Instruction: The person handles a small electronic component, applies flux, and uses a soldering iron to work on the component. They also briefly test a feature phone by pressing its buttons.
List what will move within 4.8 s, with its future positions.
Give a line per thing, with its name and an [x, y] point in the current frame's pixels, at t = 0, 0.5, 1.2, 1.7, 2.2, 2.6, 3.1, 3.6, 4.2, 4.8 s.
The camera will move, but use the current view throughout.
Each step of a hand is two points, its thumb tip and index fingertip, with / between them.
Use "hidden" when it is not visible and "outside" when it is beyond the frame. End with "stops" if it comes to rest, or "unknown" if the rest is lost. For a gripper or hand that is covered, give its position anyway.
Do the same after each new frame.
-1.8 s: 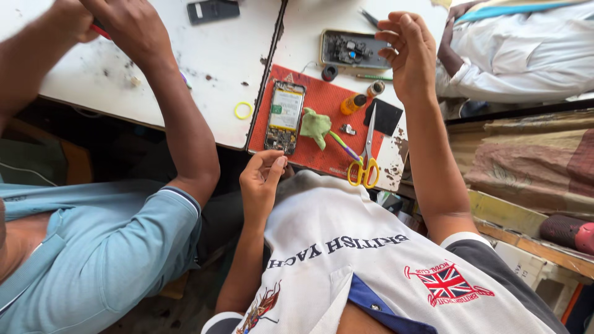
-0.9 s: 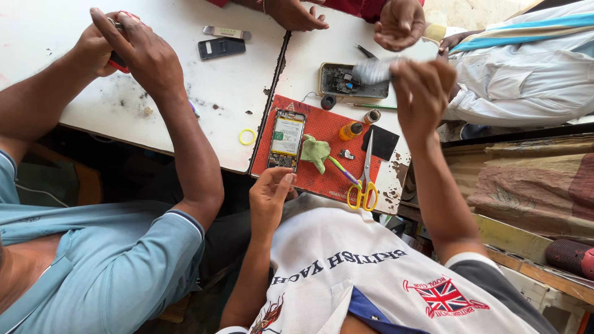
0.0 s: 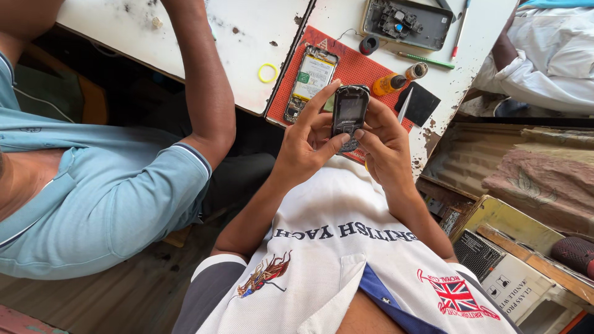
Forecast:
black Samsung feature phone: [349, 118] [330, 116] [310, 116] [305, 115] [300, 113] stops
left hand: [347, 139]/[331, 82] [329, 134]/[315, 86] [309, 130]/[295, 90] [297, 141]/[289, 91] [291, 140]/[284, 90] stops
right hand: [357, 133]/[361, 97] [339, 133]/[340, 99] [317, 128]/[318, 100] [313, 129]/[320, 91] [306, 128]/[314, 90] stops

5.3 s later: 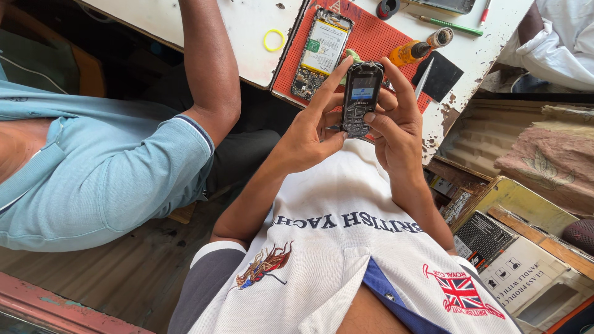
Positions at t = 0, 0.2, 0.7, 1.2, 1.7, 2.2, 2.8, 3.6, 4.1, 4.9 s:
black Samsung feature phone: [361, 99] [360, 100] [357, 101] [361, 104] [365, 100] [359, 101] [371, 96] [373, 87] [372, 85] [380, 81]
left hand: [342, 140]/[344, 59] [340, 134]/[341, 57] [335, 136]/[332, 57] [337, 135]/[346, 59] [342, 135]/[340, 55] [343, 136]/[328, 61] [350, 126]/[352, 61] [352, 116]/[353, 44] [352, 114]/[353, 40] [358, 110]/[367, 43]
right hand: [367, 118]/[387, 62] [370, 122]/[386, 61] [380, 141]/[386, 83] [383, 143]/[390, 89] [386, 142]/[391, 89] [369, 140]/[383, 88] [370, 114]/[375, 81] [380, 106]/[378, 71] [378, 103]/[377, 71] [378, 95]/[383, 66]

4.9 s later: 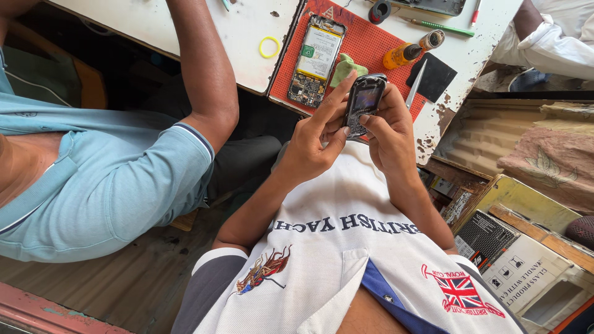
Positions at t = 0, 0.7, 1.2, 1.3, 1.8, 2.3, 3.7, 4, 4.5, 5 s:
black Samsung feature phone: [364, 106] [366, 106] [366, 106] [366, 106] [362, 104] [363, 103] [365, 107] [365, 107] [475, 100] [501, 93]
left hand: [345, 131]/[349, 74] [346, 133]/[352, 75] [346, 133]/[350, 75] [346, 134]/[350, 75] [344, 131]/[346, 73] [344, 129]/[346, 69] [349, 133]/[349, 78] [348, 130]/[350, 75] [331, 59]/[336, 43] [345, 48]/[348, 35]
right hand: [363, 117]/[367, 91] [366, 115]/[370, 92] [367, 119]/[369, 90] [366, 117]/[370, 90] [352, 118]/[362, 89] [363, 116]/[364, 87] [367, 119]/[367, 93] [366, 119]/[369, 92] [473, 98]/[494, 75] [509, 85]/[516, 72]

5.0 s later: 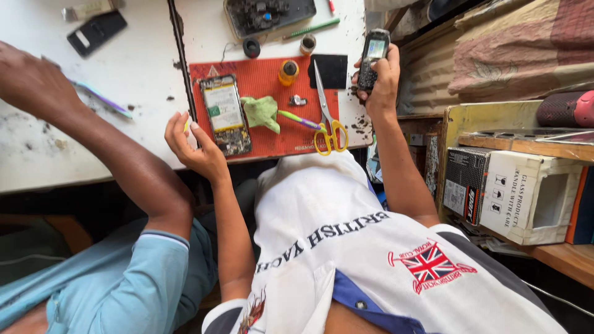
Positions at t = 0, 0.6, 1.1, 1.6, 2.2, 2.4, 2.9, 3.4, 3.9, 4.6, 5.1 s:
black Samsung feature phone: [373, 59] [365, 43] [361, 43] [363, 46] [356, 52] [353, 57] [352, 72] [331, 85] [317, 99] [328, 116] [327, 125]
left hand: [186, 112]/[178, 99] [182, 99]/[176, 88] [177, 100]/[170, 89] [178, 99]/[172, 87] [175, 106]/[169, 97] [177, 110]/[173, 102] [175, 110]/[169, 100] [160, 122]/[156, 113] [155, 127]/[154, 127] [153, 124]/[144, 117] [151, 131]/[143, 123]
right hand: [373, 48]/[373, 32] [365, 36]/[363, 22] [361, 36]/[359, 19] [361, 37]/[360, 20] [353, 43]/[353, 25] [352, 52]/[350, 25] [356, 79]/[351, 47] [335, 91]/[329, 59] [317, 100]/[315, 69] [339, 92]/[299, 99] [336, 100]/[296, 105]

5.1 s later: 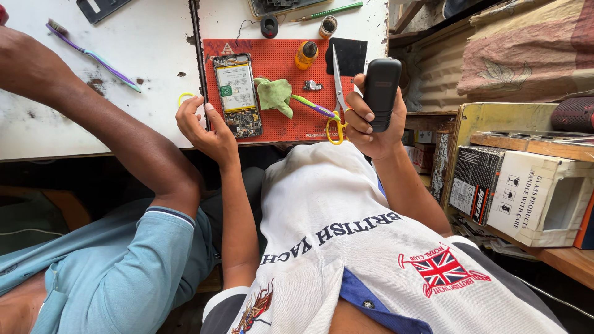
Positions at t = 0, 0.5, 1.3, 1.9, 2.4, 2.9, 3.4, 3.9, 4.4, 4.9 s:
black Samsung feature phone: [381, 95] [371, 99] [361, 95] [380, 73] [354, 103] [379, 98] [419, 226] [457, 261] hidden hidden
small circuit board component: [313, 85] [313, 85] [313, 85] [313, 85] [313, 85] [313, 85] [260, 78] [242, 69] [271, 88] [299, 105]
left hand: [202, 90]/[196, 80] [192, 93]/[180, 84] [186, 88]/[171, 79] [202, 80]/[187, 69] [208, 93]/[198, 85] [298, 89]/[296, 82] [317, 80]/[316, 64] [303, 70]/[301, 63] [305, 67]/[302, 62] [340, 69]/[337, 58]
right hand: [390, 71]/[354, 72] [383, 72]/[346, 80] [385, 57]/[334, 62] [404, 44]/[377, 17] [352, 91]/[351, 72] [371, 104]/[388, 80] [423, 225]/[434, 224] [474, 259]/[470, 266] [480, 236]/[482, 241] [429, 148]/[429, 143]

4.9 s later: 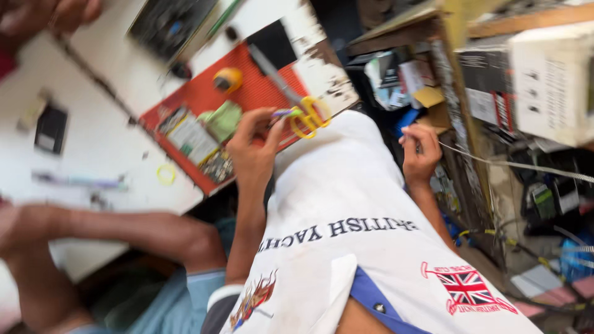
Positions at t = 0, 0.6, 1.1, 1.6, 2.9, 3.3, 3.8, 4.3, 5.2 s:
small circuit board component: [278, 116] [252, 136] [249, 142] [261, 152] [241, 152] [232, 161] [385, 190] [490, 283] outside
left hand: [279, 123]/[270, 115] [260, 148]/[241, 124] [252, 149]/[237, 140] [257, 167]/[242, 147] [233, 163]/[222, 154] [238, 166]/[233, 157] [378, 205]/[382, 181] [477, 291]/[480, 271] [562, 324]/[569, 315]
right hand: [408, 127]/[405, 124] [270, 134]/[259, 119] [267, 133]/[260, 123] [283, 139]/[284, 141] [264, 136]/[260, 114] [252, 156]/[250, 140] [397, 173]/[414, 167] [497, 265]/[510, 261] outside

